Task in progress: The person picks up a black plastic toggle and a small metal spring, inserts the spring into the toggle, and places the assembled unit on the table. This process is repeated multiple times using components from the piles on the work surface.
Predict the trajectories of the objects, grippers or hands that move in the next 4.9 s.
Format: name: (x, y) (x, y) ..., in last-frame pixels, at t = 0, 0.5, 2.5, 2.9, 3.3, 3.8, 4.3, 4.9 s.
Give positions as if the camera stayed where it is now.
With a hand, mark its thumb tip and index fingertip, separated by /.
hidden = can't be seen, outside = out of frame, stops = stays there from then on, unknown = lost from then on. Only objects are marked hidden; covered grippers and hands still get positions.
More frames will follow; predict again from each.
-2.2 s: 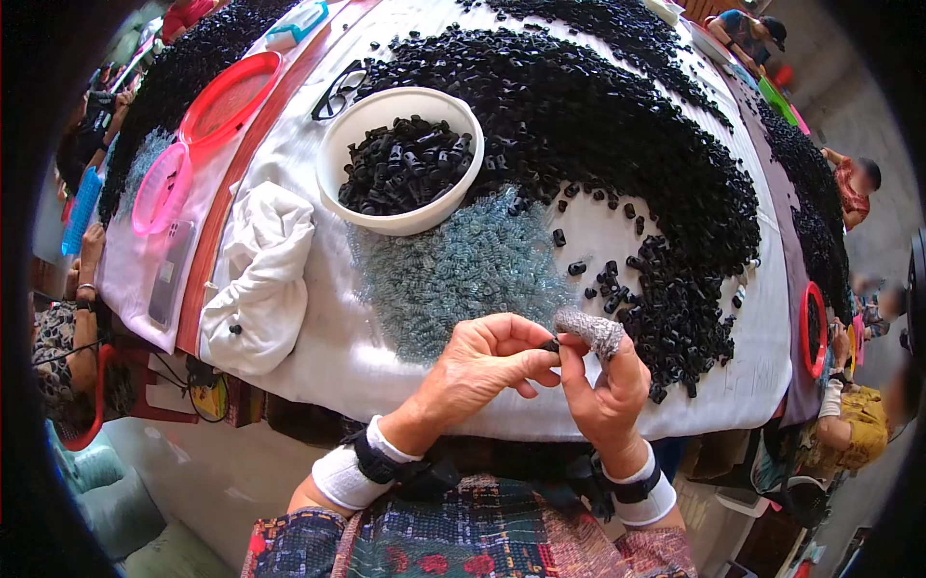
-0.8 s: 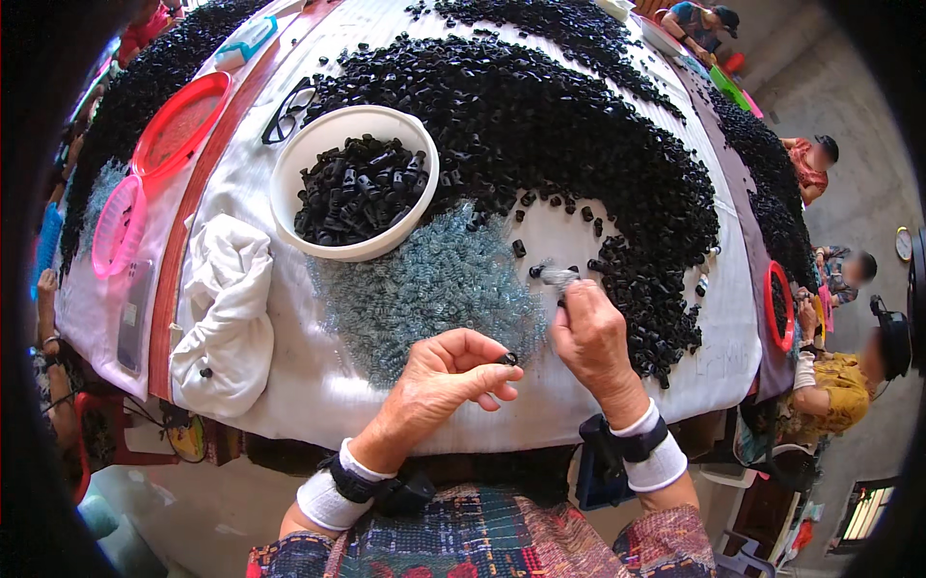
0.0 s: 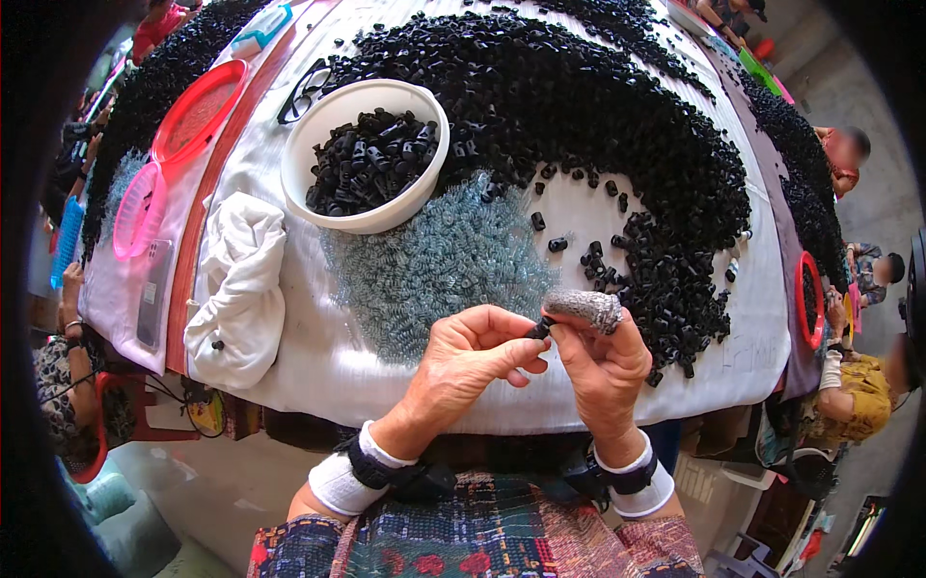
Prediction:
black plastic toggle body: (538, 332) (538, 334) (550, 341) (531, 330) (374, 156) hidden hidden hidden
black plastic toggle body: (557, 244) (557, 244) (557, 244) (557, 244) (557, 244) (538, 220) (525, 257) (503, 312)
left hand: (533, 342)/(534, 331) (534, 342)/(532, 333) (523, 323)/(535, 330) (524, 337)/(528, 344) (362, 169)/(396, 171) (413, 219)/(436, 209) (523, 305)/(521, 298) (492, 310)/(495, 302)
right hand: (553, 332)/(565, 303) (553, 333)/(563, 308) (538, 344)/(569, 341) (554, 353)/(573, 319) (601, 290)/(610, 269) (568, 249)/(558, 228) (542, 322)/(540, 294) (592, 297)/(594, 274)

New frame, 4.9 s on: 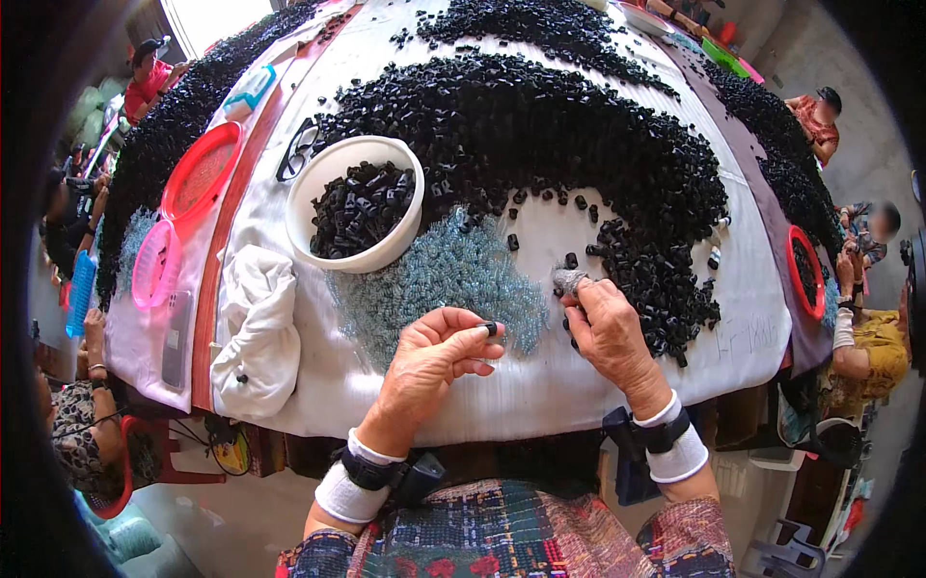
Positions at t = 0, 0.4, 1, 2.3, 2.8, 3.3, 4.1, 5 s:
black plastic toggle body: (489, 329) (481, 342) (488, 343) (510, 350) (521, 357) stops
left hand: (479, 328)/(482, 322) (470, 331)/(477, 321) (485, 349)/(488, 336) (512, 361)/(513, 351) (527, 367)/(521, 352) (528, 361)/(529, 347) (523, 369)/(526, 357) unknown
right hand: (574, 307)/(573, 286) (578, 301)/(573, 285) (558, 327)/(554, 312) (572, 331)/(569, 315) (544, 362)/(538, 343) (558, 347)/(553, 317) (577, 294)/(574, 280) (576, 302)/(573, 283)

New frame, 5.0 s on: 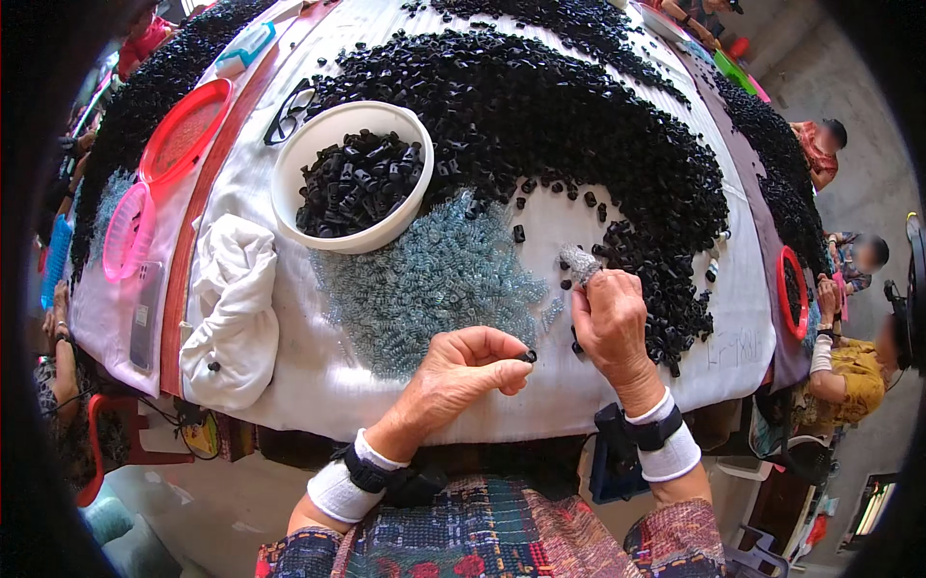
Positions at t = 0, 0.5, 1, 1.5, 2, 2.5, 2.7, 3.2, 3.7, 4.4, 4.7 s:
black plastic toggle body: (527, 355) (527, 354) (527, 356) (528, 355) (528, 349) (533, 347) (536, 344) (541, 339) (537, 336) (540, 356) (540, 353)
right hand: (577, 299)/(577, 280) (582, 292)/(583, 276) (563, 281)/(569, 261) (562, 280)/(564, 264) (553, 345)/(551, 326) (553, 345)/(554, 325) (551, 346)/(553, 330) (556, 348)/(562, 343) (519, 369)/(549, 326) (530, 367)/(548, 358) (535, 357)/(555, 349)

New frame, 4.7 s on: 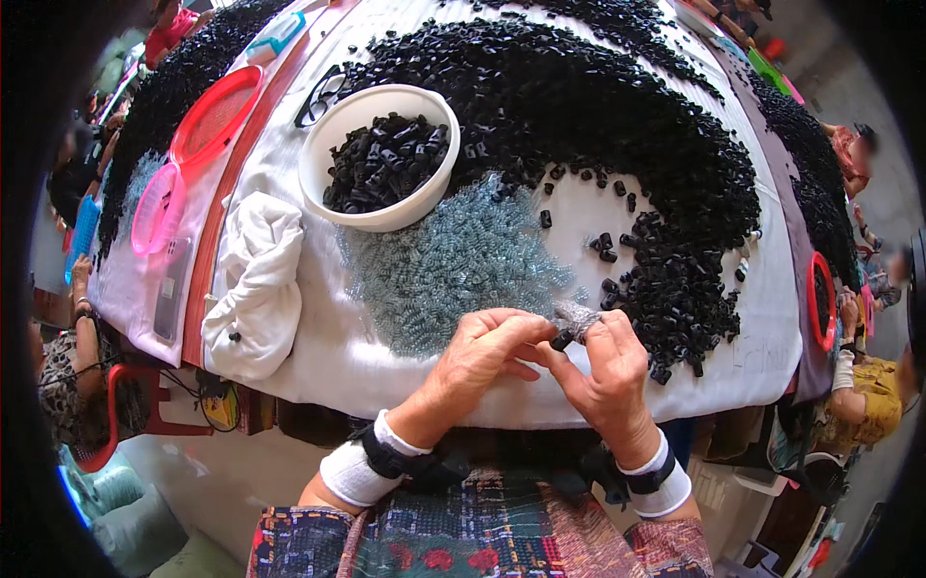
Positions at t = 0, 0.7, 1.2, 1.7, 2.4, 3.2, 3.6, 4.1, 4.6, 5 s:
black plastic toggle body: (560, 341) (477, 222) hidden hidden hidden hidden hidden hidden hidden hidden
black plastic toggle body: hidden hidden hidden (563, 313) (532, 341) (526, 325) (542, 311) (552, 324) stops
left hand: (540, 323)/(551, 331) (460, 221)/(486, 227) (366, 167)/(392, 159) (543, 301)/(549, 313) (529, 353)/(530, 341) (522, 333)/(526, 324) (538, 321)/(542, 310) (550, 337)/(549, 315) stops
right hand: (555, 345)/(576, 339) (619, 295)/(626, 277) (612, 286)/(618, 258) (556, 340)/(567, 299) (624, 258)/(623, 234) (591, 264)/(587, 243) (592, 302)/(592, 274) (579, 333)/(580, 316) stops

